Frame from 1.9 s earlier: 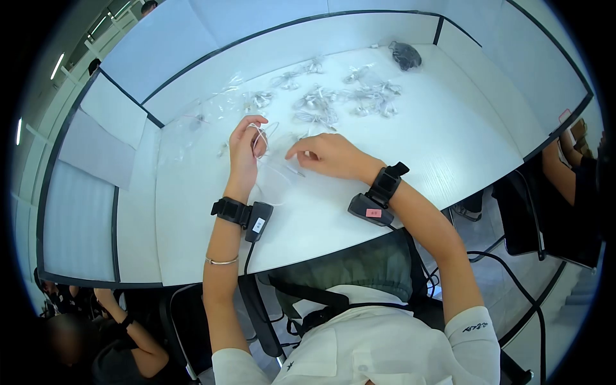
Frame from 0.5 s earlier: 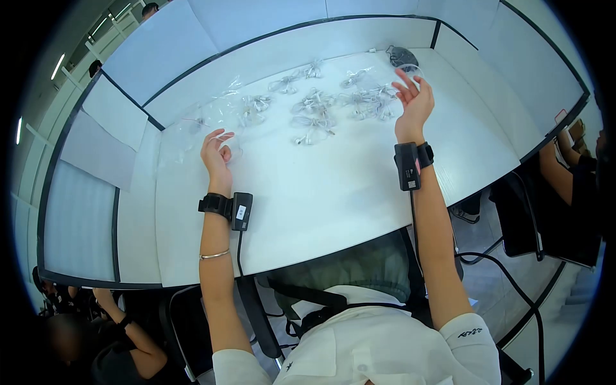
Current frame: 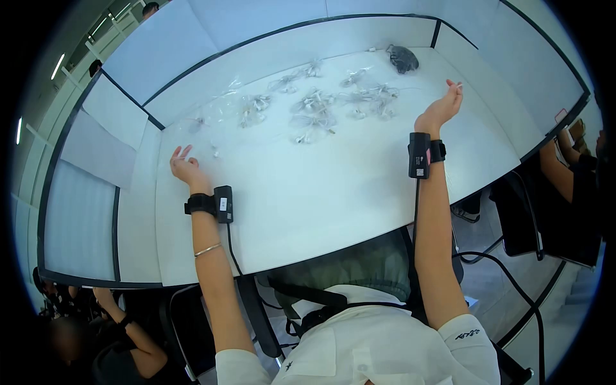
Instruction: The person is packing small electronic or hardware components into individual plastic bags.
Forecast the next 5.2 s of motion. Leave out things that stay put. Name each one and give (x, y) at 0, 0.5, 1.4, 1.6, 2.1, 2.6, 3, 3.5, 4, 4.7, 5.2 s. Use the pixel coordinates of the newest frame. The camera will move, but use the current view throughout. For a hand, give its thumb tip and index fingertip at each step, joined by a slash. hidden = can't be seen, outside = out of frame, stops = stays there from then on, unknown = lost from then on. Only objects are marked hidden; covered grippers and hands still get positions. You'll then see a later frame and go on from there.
white wired earphones: (308, 125) (302, 137) (260, 155) (283, 141) (291, 139) (287, 139) (285, 140) (284, 139) (286, 140) (284, 146) (284, 150)
left hand: (178, 158)/(179, 146) (164, 173)/(162, 160) (215, 129)/(224, 121) (283, 137)/(289, 129) (290, 136)/(295, 138) (280, 130)/(288, 144) (280, 132)/(285, 143) (279, 139)/(285, 139) (283, 140)/(290, 138) (272, 136)/(279, 132) (272, 135)/(280, 137)
right hand: (456, 87)/(448, 80) (450, 78)/(439, 71) (296, 172)/(296, 177) (300, 148)/(296, 154) (300, 146)/(298, 136) (298, 147)/(294, 136) (296, 155)/(291, 144) (295, 155)/(286, 149) (296, 151)/(287, 126) (296, 157)/(299, 152) (296, 163)/(294, 149)

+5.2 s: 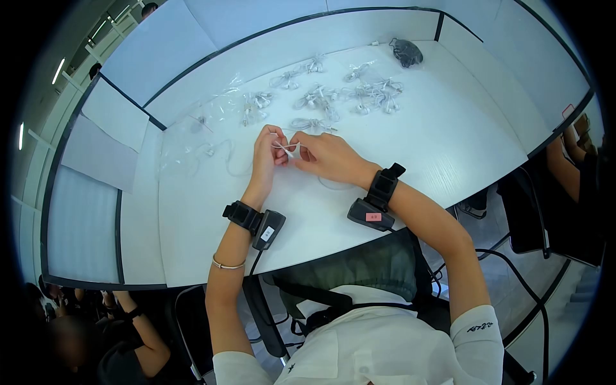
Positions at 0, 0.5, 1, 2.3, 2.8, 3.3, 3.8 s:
left hand: (274, 133)/(282, 136) (277, 131)/(281, 141) (280, 129)/(284, 140) (268, 125)/(281, 143) (266, 124)/(280, 145) (265, 122)/(282, 143) (274, 125)/(288, 142)

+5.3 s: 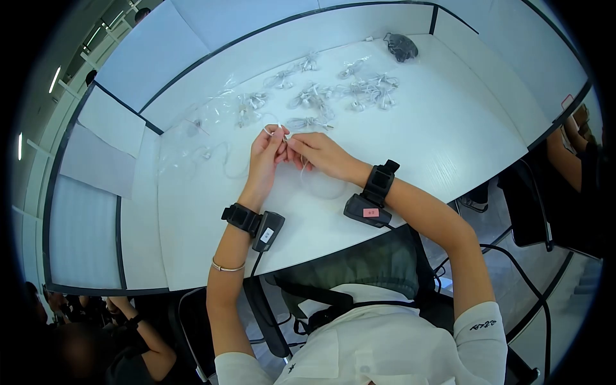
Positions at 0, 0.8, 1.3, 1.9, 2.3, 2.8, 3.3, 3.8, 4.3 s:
white wired earphones: (283, 136) (278, 140) (281, 139) (283, 136) (284, 137) (277, 160) (276, 161) (285, 136) (283, 135)
left hand: (280, 128)/(287, 133) (274, 126)/(280, 133) (277, 129)/(284, 137) (286, 134)/(288, 140) (282, 128)/(284, 138) (269, 123)/(269, 155) (255, 122)/(266, 156) (265, 125)/(290, 129) (274, 130)/(286, 130)
right hand: (291, 140)/(292, 160) (290, 149)/(296, 162) (291, 147)/(298, 160) (293, 147)/(297, 149) (293, 148)/(298, 151) (290, 171)/(297, 172) (290, 170)/(297, 171) (293, 145)/(296, 149) (291, 142)/(296, 148)

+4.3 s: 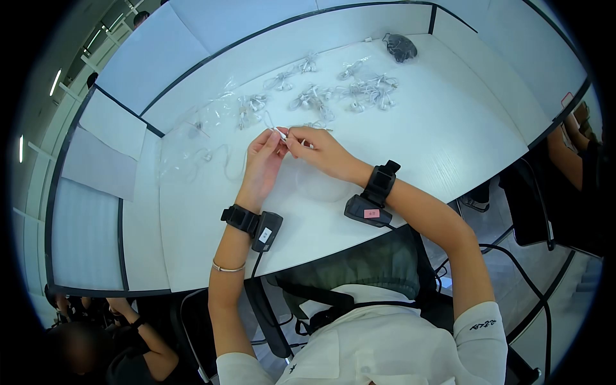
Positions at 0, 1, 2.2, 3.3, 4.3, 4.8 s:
white wired earphones: (283, 137) (282, 139) (276, 142) (287, 152) (289, 151) (287, 140)
left hand: (273, 132)/(286, 132) (270, 132)/(281, 130) (258, 128)/(267, 131) (286, 138)/(285, 147) (288, 136)/(288, 148) (290, 142)/(290, 152)
right hand: (290, 143)/(296, 150) (291, 150)/(296, 151) (295, 152)/(298, 150) (297, 150)/(298, 144) (301, 140)/(301, 135) (298, 143)/(297, 124)

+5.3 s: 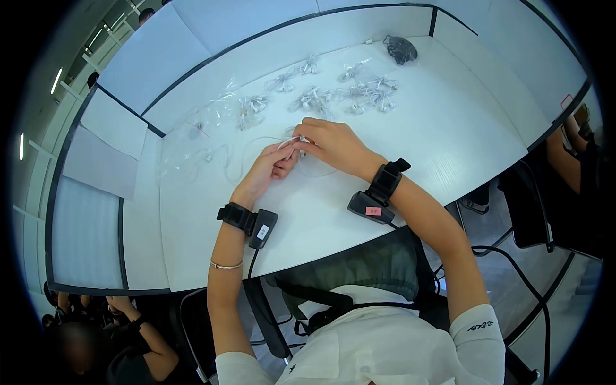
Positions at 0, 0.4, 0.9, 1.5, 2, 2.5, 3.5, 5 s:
white wired earphones: (290, 143) (293, 146) (295, 143) (296, 141) (289, 135) (270, 141) (271, 146) (281, 140)
left hand: (292, 145)/(296, 153) (286, 141)/(293, 156) (292, 142)/(293, 156) (291, 142)/(294, 154) (274, 132)/(279, 144) stops
right hand: (298, 145)/(300, 138) (301, 141)/(303, 137) (298, 135)/(302, 135) (300, 132)/(303, 133) (303, 126)/(307, 123) (314, 112)/(317, 109) outside (294, 107)/(299, 115)

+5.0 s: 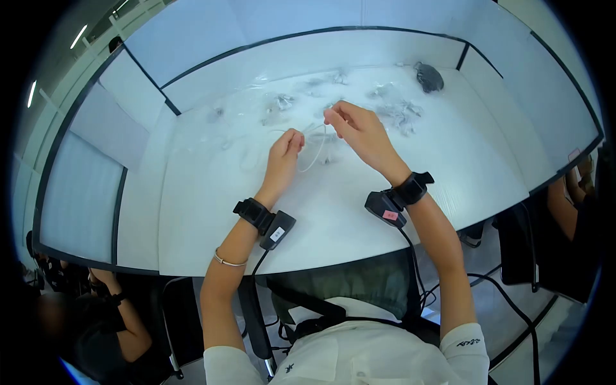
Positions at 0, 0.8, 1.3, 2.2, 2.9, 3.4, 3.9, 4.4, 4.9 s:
white wired earphones: (308, 142) (314, 148) (318, 141) (319, 138) (320, 139) (293, 155) (295, 149) stops
left hand: (298, 132)/(301, 144) (306, 134)/(310, 148) (311, 135)/(315, 149) (311, 137)/(314, 152) (318, 142)/(319, 159) (284, 128)/(286, 134) (288, 126)/(293, 137) stops
right hand: (331, 114)/(332, 123) (323, 141)/(325, 140) (326, 137)/(330, 132) (329, 132)/(327, 126) (328, 130)/(323, 129) (307, 167)/(307, 163) (302, 165)/(299, 161) (309, 157)/(306, 160) (316, 150)/(317, 147)

